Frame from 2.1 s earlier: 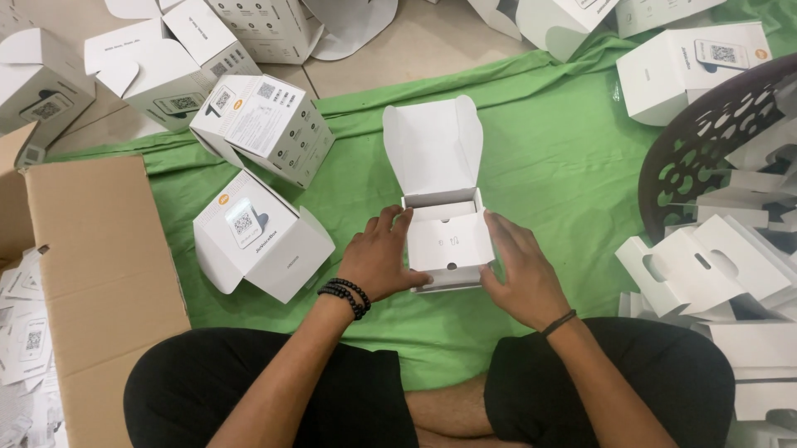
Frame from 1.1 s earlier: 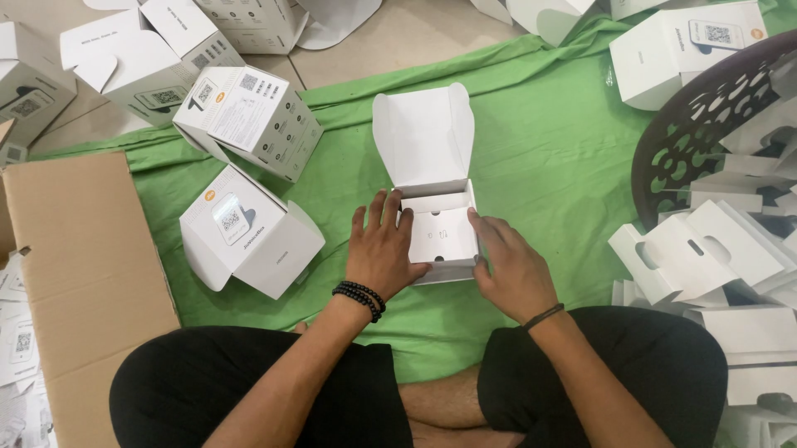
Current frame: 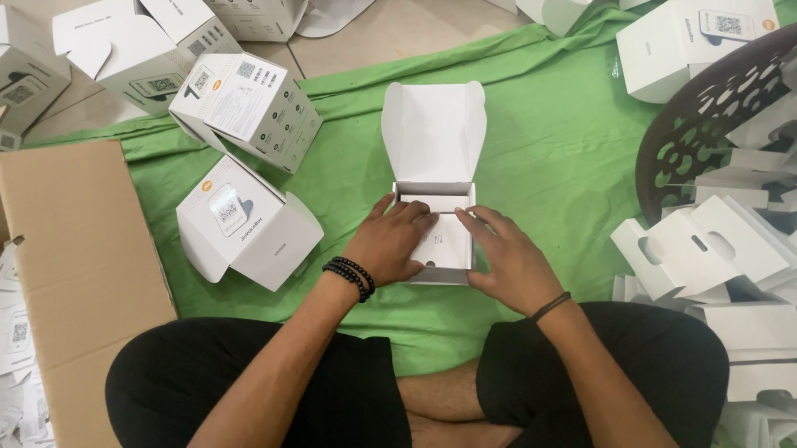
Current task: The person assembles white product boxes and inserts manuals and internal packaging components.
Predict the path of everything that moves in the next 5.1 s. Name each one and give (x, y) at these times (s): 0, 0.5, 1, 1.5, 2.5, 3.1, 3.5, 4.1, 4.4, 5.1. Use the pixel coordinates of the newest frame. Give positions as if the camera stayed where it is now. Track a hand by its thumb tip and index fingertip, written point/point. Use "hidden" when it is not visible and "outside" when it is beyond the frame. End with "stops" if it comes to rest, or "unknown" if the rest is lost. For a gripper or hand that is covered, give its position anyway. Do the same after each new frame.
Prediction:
white product box with hinged lid: (435, 221) (439, 230) (439, 223) (446, 223) (445, 234) (445, 246) (443, 240) (360, 297) hidden hidden
square white cardboard insert with round hole: (442, 241) (446, 238) (446, 213) (446, 221) hidden hidden hidden hidden hidden hidden
left hand: (421, 265)/(432, 214) (422, 268)/(435, 214) (412, 228)/(425, 203) (384, 146)/(383, 140) (379, 165)/(401, 179) (408, 208)/(399, 184) (415, 217)/(401, 196) (386, 260)/(421, 230) outside (456, 158)/(449, 137)
right hand: (471, 276)/(462, 210) (460, 281)/(482, 204) (464, 261)/(478, 213) (536, 137)/(506, 141) (559, 184)/(497, 180) (509, 199)/(484, 210) (464, 225)/(491, 189) (518, 187)/(494, 192) (475, 207)/(463, 220) (480, 197)/(466, 209)

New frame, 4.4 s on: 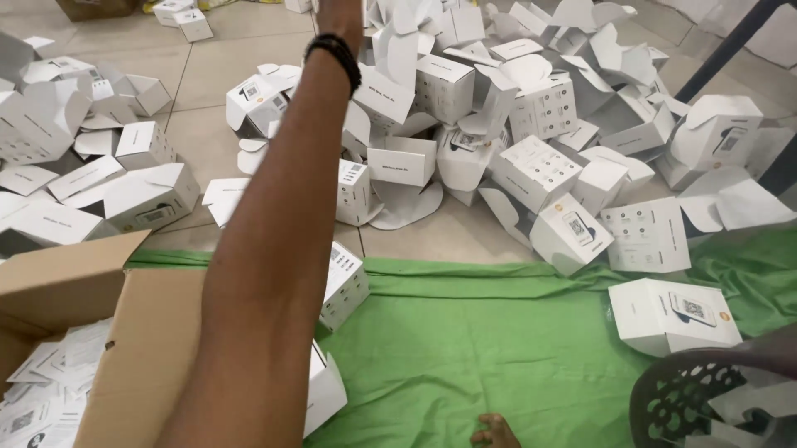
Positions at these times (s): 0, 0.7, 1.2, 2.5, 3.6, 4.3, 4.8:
white product box with hinged lid: (570, 234) (570, 234) (570, 234) (576, 212) (469, 416) outside outside
left hand: (380, 1)/outside (496, 373)/(489, 350) (524, 315)/(515, 297) (579, 208)/(577, 200) (420, 408)/(435, 402) outside outside
right hand: (498, 406)/(484, 416) (508, 405)/(493, 411) (571, 376)/(561, 374) (627, 362)/(612, 357) (502, 428)/(532, 400) outside outside

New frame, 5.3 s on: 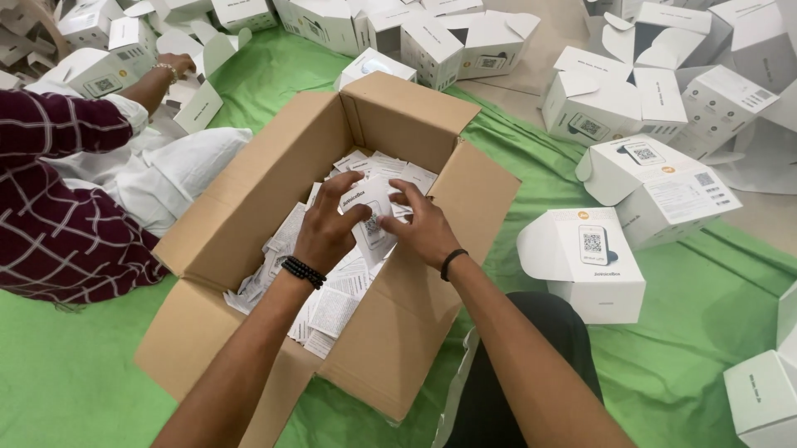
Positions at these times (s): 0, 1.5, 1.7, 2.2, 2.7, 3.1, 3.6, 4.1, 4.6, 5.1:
white product box with hinged lid: (766, 396) (766, 396) (766, 396) (766, 396) (766, 396) (766, 396) (766, 396) outside outside outside
bunch of paper manuals with QR code: (371, 218) (390, 219) (409, 205) (419, 198) (440, 192) (586, 210) outside outside outside (780, 437)
left hand: (356, 212)/(363, 212) (374, 191)/(379, 189) (333, 212)/(322, 200) (341, 244)/(344, 227) (341, 210)/(338, 205) (567, 200)/(560, 199) outside outside (788, 428)/outside outside
right hand: (382, 216)/(392, 184) (399, 214)/(407, 200) (416, 202)/(418, 190) (432, 196)/(432, 186) (454, 188)/(454, 181) (602, 222)/(627, 183) outside outside outside outside

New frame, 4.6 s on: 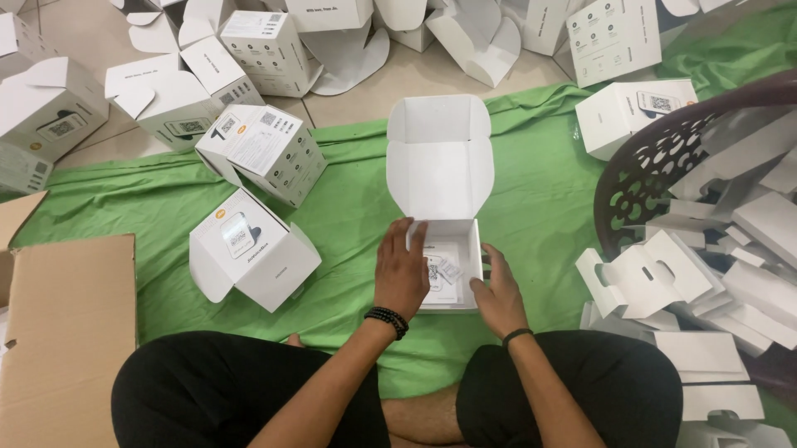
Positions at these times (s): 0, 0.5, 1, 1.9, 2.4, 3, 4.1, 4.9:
white product box with hinged lid: (443, 249) (455, 233) stops
folded white cardboard insert with slot: (629, 279) (629, 279) (616, 274) (438, 256) (435, 253) (457, 264) stops
maroon perforated plastic basket: (704, 199) (704, 199) (704, 199) (704, 199) (704, 199) (704, 199) outside (796, 133)
left hand: (419, 262)/(425, 223) (508, 257)/(519, 226) (572, 277)/(580, 254) (411, 232)/(409, 216) (411, 253)/(415, 245) (536, 256)/(541, 246) outside outside
right hand: (475, 281)/(488, 245) (541, 254)/(558, 226) (641, 285)/(670, 284) (449, 245)/(446, 224) (441, 269)/(441, 267) (512, 291)/(516, 273) outside outside

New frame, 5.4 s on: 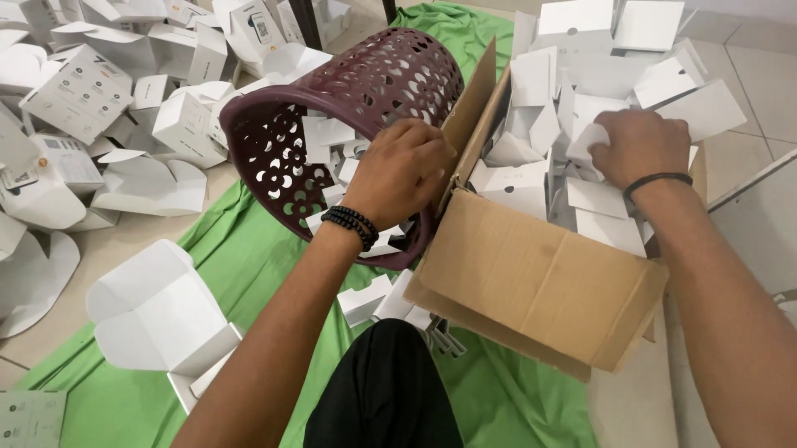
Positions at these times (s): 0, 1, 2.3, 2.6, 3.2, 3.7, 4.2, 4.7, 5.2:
white product box with hinged lid: (189, 348) (189, 348) (189, 348) (189, 348) (189, 348) (189, 348) (192, 372) stops
maroon perforated plastic basket: (342, 139) (240, 249) stops
square white cardboard insert with round hole: (600, 134) (144, 338) (207, 387) (209, 386) (207, 381) (203, 377) (209, 376) (210, 377) (216, 379)
left hand: (437, 172)/(447, 154) (143, 357)/(144, 338) (204, 373)/(204, 363) (202, 369)/(198, 362) (210, 373)/(201, 369) (211, 404)/(172, 366) (216, 414)/(188, 368) (213, 415)/(184, 380) (223, 419)/(200, 389)
right hand: (595, 149)/(604, 123) (196, 383)/(174, 374) (235, 367)/(229, 333) (240, 366)/(226, 342) (243, 377)/(225, 358) (251, 376)/(235, 360) (253, 369)/(232, 359) (260, 370)/(242, 342) (258, 364)/(247, 356)

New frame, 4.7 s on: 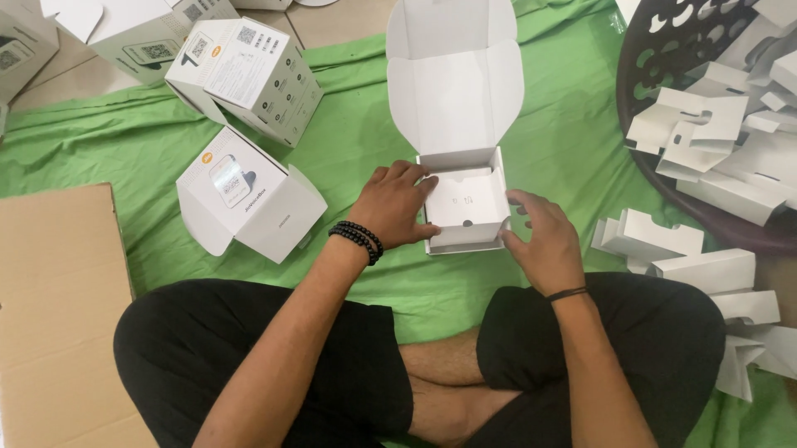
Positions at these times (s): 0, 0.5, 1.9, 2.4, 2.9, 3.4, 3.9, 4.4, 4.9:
white product box with hinged lid: (462, 187) (465, 186) (475, 179) (480, 168) (479, 164) (477, 166) (479, 167) (476, 169) (482, 173)
square white cardboard insert with round hole: (466, 203) (468, 209) (471, 184) (480, 178) (476, 177) (469, 177) stops
left hand: (435, 232)/(430, 178) (435, 241)/(433, 196) (450, 216)/(446, 175) (452, 191)/(467, 163) (449, 196)/(456, 178) (488, 236)/(471, 244) (496, 242)/(462, 253) (497, 260)/(491, 236) (509, 276)/(474, 240)
right hand: (503, 234)/(512, 193) (509, 228)/(506, 211) (495, 223)/(496, 198) (496, 232)/(513, 192) (502, 220)/(509, 191) (502, 220)/(507, 194) (507, 220)/(509, 192) (509, 218)/(508, 192) (510, 217)/(518, 186)

